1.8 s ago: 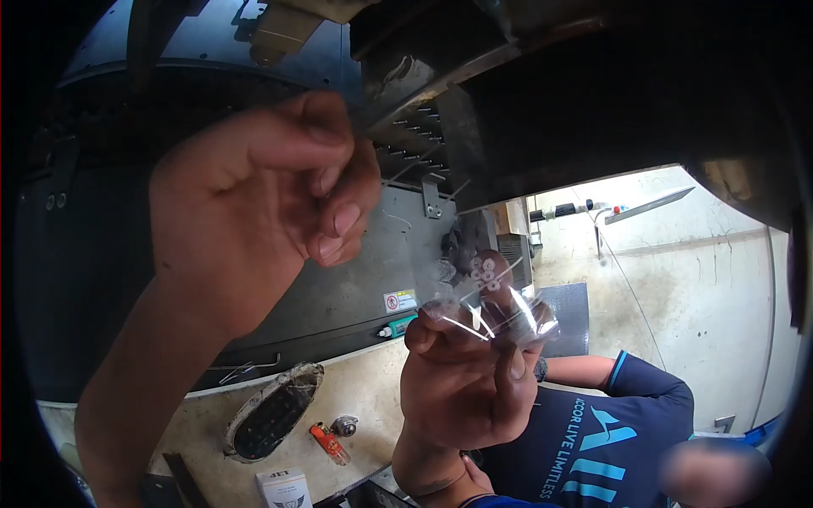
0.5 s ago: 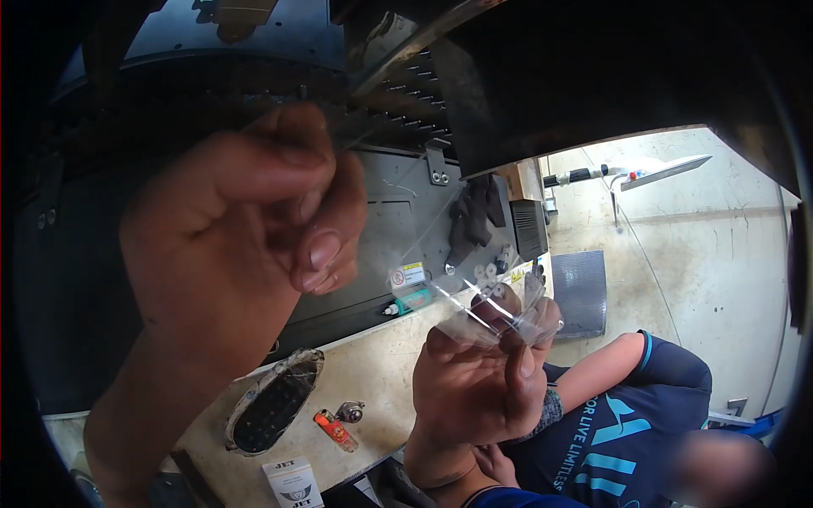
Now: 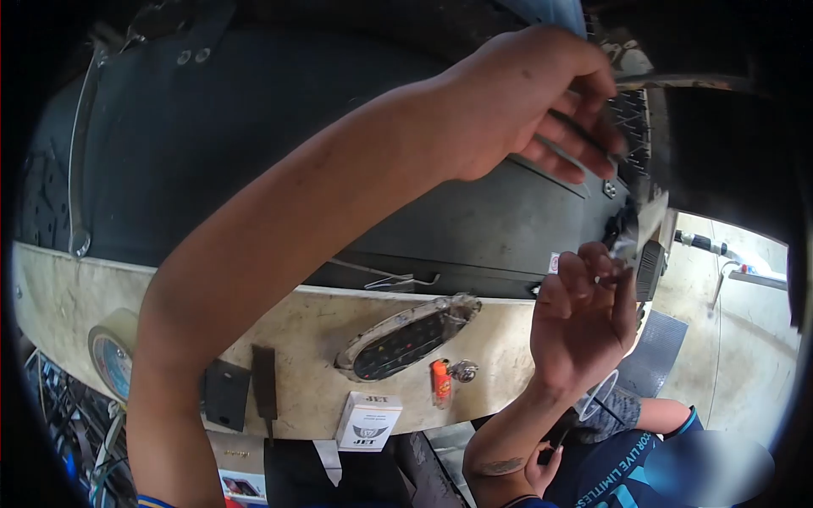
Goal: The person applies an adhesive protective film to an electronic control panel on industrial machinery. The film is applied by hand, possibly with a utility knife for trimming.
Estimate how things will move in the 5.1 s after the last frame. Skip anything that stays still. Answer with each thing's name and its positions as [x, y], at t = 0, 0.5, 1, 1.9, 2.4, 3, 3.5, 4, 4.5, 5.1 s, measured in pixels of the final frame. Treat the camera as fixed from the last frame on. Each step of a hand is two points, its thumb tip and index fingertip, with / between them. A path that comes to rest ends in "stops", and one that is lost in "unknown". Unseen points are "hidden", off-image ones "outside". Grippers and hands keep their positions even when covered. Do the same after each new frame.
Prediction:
clear adhesive tape strip: [625, 216] [600, 133] [537, 33] [542, 14] [557, 25] [576, 28] [563, 26] [576, 23] [564, 19] [555, 16]
left hand: [613, 89]/[602, 113] [595, 29]/[601, 63] outside outside outside outside outside outside outside outside
right hand: [638, 276]/[623, 279] [438, 287]/[442, 284] [645, 269]/[637, 257] unknown

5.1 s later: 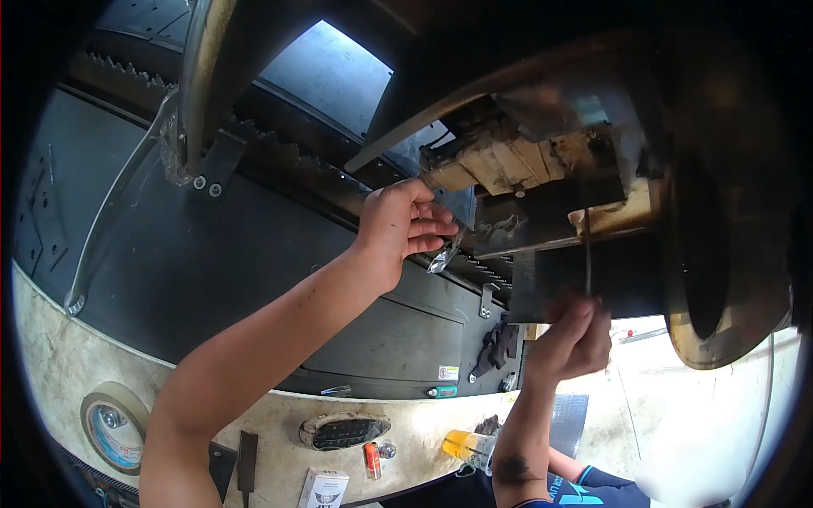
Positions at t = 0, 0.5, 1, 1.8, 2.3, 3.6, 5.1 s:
clear adhesive tape strip: [446, 253] [447, 248] [438, 254] [435, 254] [437, 245] [393, 184] [396, 173]
long metal hex key: [588, 254] [570, 210] [561, 212] [581, 211] [574, 209] [328, 340] [328, 340]
left hand: [428, 193]/[434, 205] [426, 190]/[433, 202] [426, 197]/[437, 208] [429, 194]/[437, 206] [422, 185]/[429, 196] [363, 177]/[380, 181] [361, 165]/[378, 167]
right hand: [599, 288]/[570, 290] [593, 280]/[554, 279] [579, 274]/[570, 272] [621, 270]/[577, 287] [609, 263]/[575, 286] [429, 206]/[401, 204] [433, 189]/[428, 184]

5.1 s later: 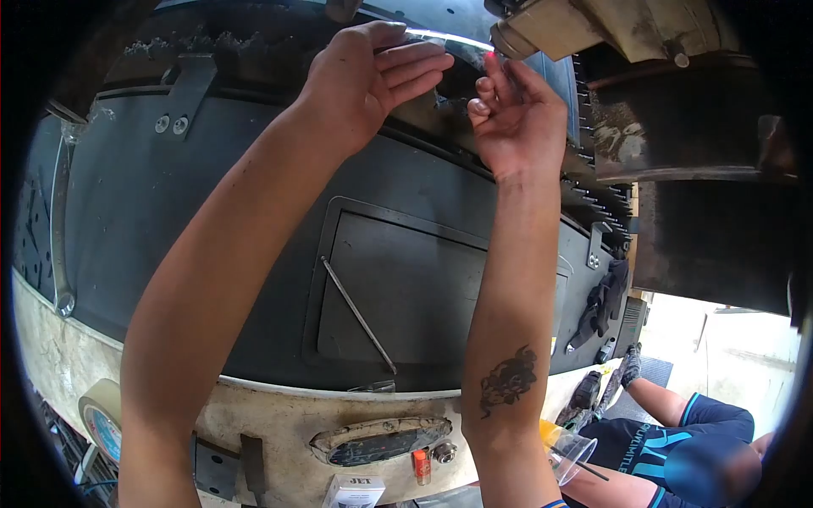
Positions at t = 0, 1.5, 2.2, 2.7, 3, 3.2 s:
clear adhesive tape strip: [451, 42] [442, 36] [444, 35] [452, 38] [467, 32] [468, 29]
left hand: [385, 34]/[418, 36] [388, 29]/[414, 32] [387, 26]/[417, 31] [379, 20]/[402, 28] [379, 4]/[402, 18] outside/[405, 22]
right hand: [520, 66]/[509, 61] [516, 67]/[504, 61] [520, 67]/[509, 61] [529, 67]/[513, 61] [551, 74]/[520, 70] [552, 77]/[528, 77]

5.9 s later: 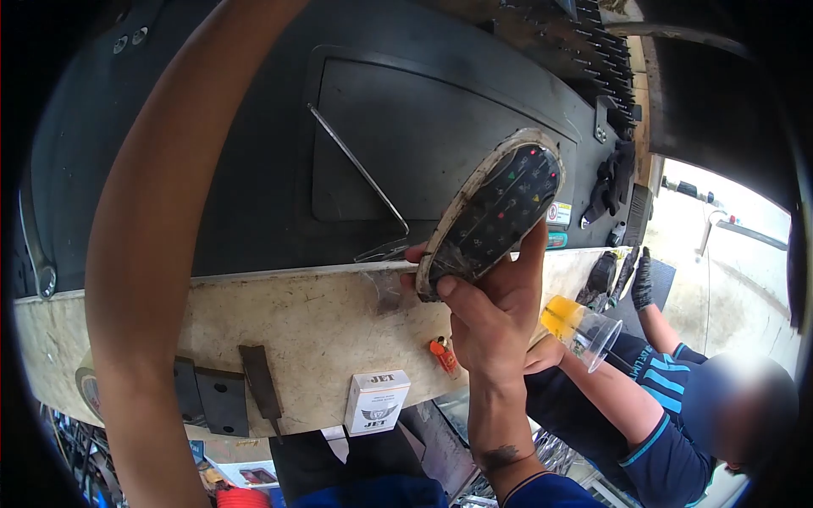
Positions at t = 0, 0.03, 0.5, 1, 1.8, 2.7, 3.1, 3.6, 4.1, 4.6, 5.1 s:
clear adhesive tape strip: hidden hidden hidden hidden outside outside outside [482, 25] [438, 186] [423, 247] [318, 345]
worn handheld remote control with keypad: hidden hidden [524, 241] [437, 274] [425, 252] stops

